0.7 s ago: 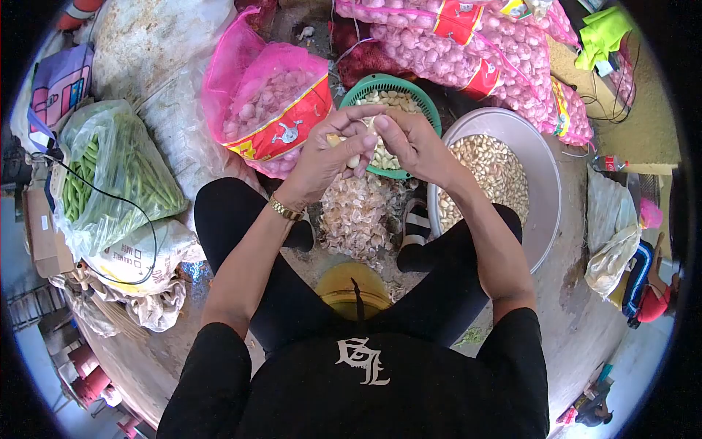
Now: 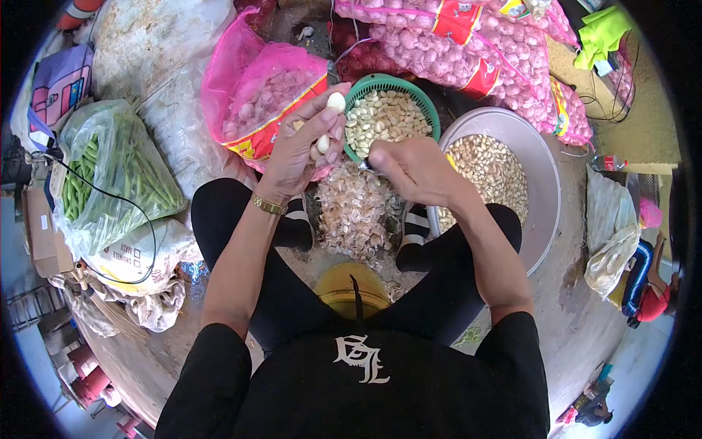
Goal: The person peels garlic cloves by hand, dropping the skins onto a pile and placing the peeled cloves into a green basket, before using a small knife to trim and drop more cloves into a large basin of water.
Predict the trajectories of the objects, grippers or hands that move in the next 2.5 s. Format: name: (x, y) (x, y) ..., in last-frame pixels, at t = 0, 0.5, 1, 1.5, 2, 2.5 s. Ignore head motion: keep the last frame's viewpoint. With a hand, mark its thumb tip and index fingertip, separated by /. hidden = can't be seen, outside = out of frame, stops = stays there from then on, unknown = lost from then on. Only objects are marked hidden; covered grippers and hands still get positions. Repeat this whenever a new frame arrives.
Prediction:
white garlic clove: (336, 103) (340, 108) (365, 117) (360, 110) (369, 123) (368, 125)
small knife with yellow-green handle: (370, 167) (394, 141) (410, 125) (404, 117) (399, 118) (394, 121)
handful of garlic cloves: (321, 144) (323, 147) (332, 142) (345, 148) (342, 157) (341, 157)
left hand: (331, 109)/(345, 89) (334, 113)/(347, 96) (360, 131)/(367, 101) (358, 117)/(366, 98) (355, 122)/(373, 121) (360, 125)/(376, 118)
right hand: (367, 171)/(380, 164) (367, 147)/(377, 132) (378, 119)/(377, 124) (374, 117)/(373, 123) (374, 128)/(386, 116) (374, 132)/(394, 125)

